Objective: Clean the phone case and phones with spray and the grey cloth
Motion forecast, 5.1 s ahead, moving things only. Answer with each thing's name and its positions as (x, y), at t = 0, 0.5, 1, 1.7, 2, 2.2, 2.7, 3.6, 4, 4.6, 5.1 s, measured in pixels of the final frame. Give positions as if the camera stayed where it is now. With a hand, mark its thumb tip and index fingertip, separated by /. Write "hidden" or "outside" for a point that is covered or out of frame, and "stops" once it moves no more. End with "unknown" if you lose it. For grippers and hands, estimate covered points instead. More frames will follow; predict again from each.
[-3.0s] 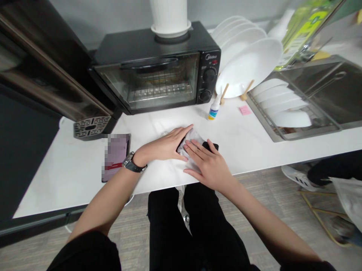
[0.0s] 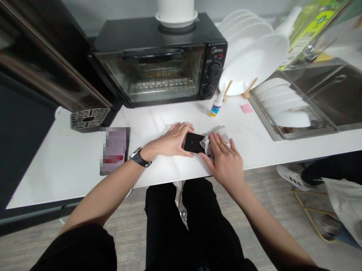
grey cloth: (215, 140) (203, 145) (194, 139) (191, 144) (198, 146) (217, 145) (198, 140) (204, 143) (215, 142) (213, 145) (206, 143)
black smartphone: (201, 145) (205, 145) (209, 145) (209, 146) (207, 145) (203, 145) (207, 146) (205, 147) (201, 145) (201, 145) (206, 145)
left hand: (194, 159)/(200, 134) (189, 158)/(200, 134) (185, 153)/(200, 132) (188, 154)/(201, 132) (191, 155)/(199, 134) (193, 156)/(200, 134) (191, 156)/(204, 130) (187, 153)/(196, 136) stops
right hand: (198, 154)/(205, 135) (193, 164)/(192, 143) (175, 167)/(179, 144) (177, 164)/(182, 141) (193, 168)/(189, 153) (211, 163)/(209, 144) (189, 153)/(189, 137) (177, 170)/(184, 142) (196, 160)/(201, 136) (194, 163)/(196, 140) (187, 164)/(191, 139)

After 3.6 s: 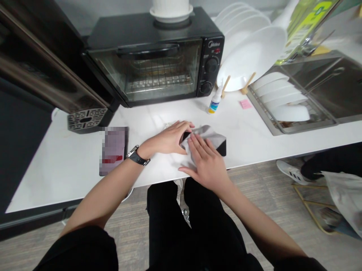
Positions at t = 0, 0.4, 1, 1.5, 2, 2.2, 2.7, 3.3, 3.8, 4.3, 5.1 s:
grey cloth: (204, 140) (214, 139) (213, 141) (206, 140) (204, 140) (210, 139) (196, 134) (198, 135) (215, 138) (200, 138) (196, 142)
left hand: (187, 151)/(195, 133) (191, 152)/(195, 131) (190, 151)/(194, 129) (189, 152)/(194, 129) (190, 150)/(195, 128) (190, 149)/(197, 129) (189, 149)/(199, 129) (189, 152)/(203, 126) (194, 151)/(194, 133) (192, 149)/(191, 131) (190, 148)/(192, 130)
right hand: (177, 168)/(183, 139) (196, 157)/(201, 133) (195, 161)/(195, 137) (187, 162)/(190, 136) (189, 161)/(191, 137) (181, 164)/(192, 135) (176, 166)/(182, 139) (177, 165)/(180, 139) (207, 160)/(205, 138) (196, 163)/(188, 141) (203, 164)/(192, 143)

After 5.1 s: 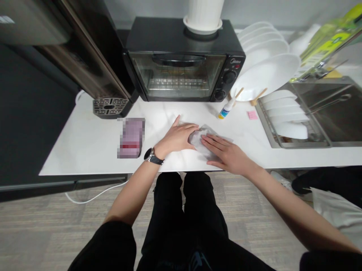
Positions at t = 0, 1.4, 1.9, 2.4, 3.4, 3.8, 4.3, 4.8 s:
grey cloth: (204, 142) (201, 140) (215, 150) (196, 140) (200, 137) (205, 143) (198, 141) (203, 143)
left hand: (198, 146)/(202, 131) (193, 144)/(201, 129) (197, 147)/(201, 129) (186, 140)/(200, 129) (190, 142)/(201, 130) (196, 146)/(202, 129) (188, 141)/(202, 129) (194, 145)/(203, 130)
right hand: (207, 162)/(200, 142) (198, 169)/(195, 137) (214, 175)/(212, 146) (191, 155)/(185, 136) (194, 152)/(186, 137) (207, 155)/(201, 138) (194, 158)/(186, 140) (204, 160)/(194, 140)

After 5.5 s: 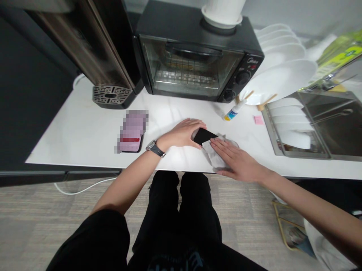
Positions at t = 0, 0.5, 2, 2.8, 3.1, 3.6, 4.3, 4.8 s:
grey cloth: (218, 151) (199, 141) (213, 152) (217, 153) (202, 145) (204, 142) (208, 145) (213, 149)
left hand: (200, 147)/(206, 130) (191, 142)/(207, 129) (198, 147)/(207, 133) (201, 148)/(207, 133) (196, 146)/(207, 131) stops
right hand: (216, 170)/(212, 144) (192, 163)/(186, 136) (208, 177)/(207, 146) (214, 174)/(213, 146) (199, 163)/(192, 137) (197, 159)/(192, 133) (200, 172)/(195, 141) (208, 175)/(201, 145)

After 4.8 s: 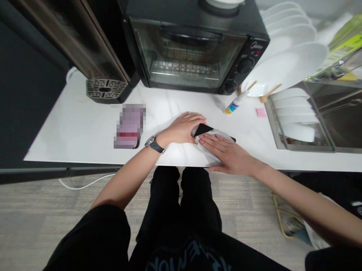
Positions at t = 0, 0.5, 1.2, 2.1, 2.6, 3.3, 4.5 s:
grey cloth: (213, 144) (200, 140) (217, 148) (215, 144) (220, 140) (234, 151) hidden
black smartphone: (214, 137) (214, 137) (213, 136) (212, 136) (211, 136) (213, 145) (213, 140)
clear phone case: hidden hidden hidden hidden hidden (199, 124) (162, 159)
left hand: (196, 139)/(205, 125) (198, 139)/(206, 125) (201, 140)/(206, 125) (196, 136)/(205, 124) (203, 140)/(205, 124) (199, 150)/(204, 132) (162, 170)/(160, 148)
right hand: (208, 170)/(200, 140) (200, 160)/(192, 132) (216, 173)/(212, 141) (211, 167)/(202, 140) (221, 153)/(214, 138) (219, 158)/(221, 135) (214, 149)/(216, 132)

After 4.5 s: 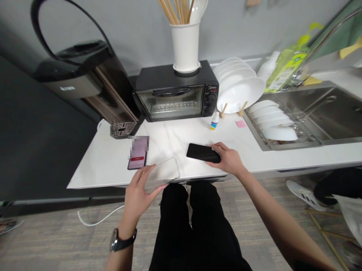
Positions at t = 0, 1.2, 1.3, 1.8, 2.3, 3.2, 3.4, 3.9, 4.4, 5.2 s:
grey cloth: hidden hidden hidden (194, 128) (183, 127) (187, 125) (186, 124) (187, 123) (179, 131) (180, 127)
clear phone case: (162, 172) (187, 126) (186, 127) (186, 127) (184, 128) (187, 129) (189, 130) (188, 129) (179, 125) (182, 124)
left hand: (163, 181)/(159, 163) (176, 117)/(179, 111) (176, 118)/(184, 113) (175, 119)/(183, 111) (174, 120)/(181, 113) (180, 123)/(186, 116) (181, 122)/(191, 119) (181, 121)/(189, 117) (169, 116)/(173, 109) (179, 119)/(185, 114)
right hand: (206, 160)/(206, 146) (186, 128)/(185, 122) (186, 130)/(185, 123) (191, 128)/(190, 123) (186, 135)/(181, 131) (181, 140)/(184, 122) (180, 144)/(180, 122) (181, 139)/(184, 122) (179, 153)/(173, 134) (179, 150)/(175, 125)

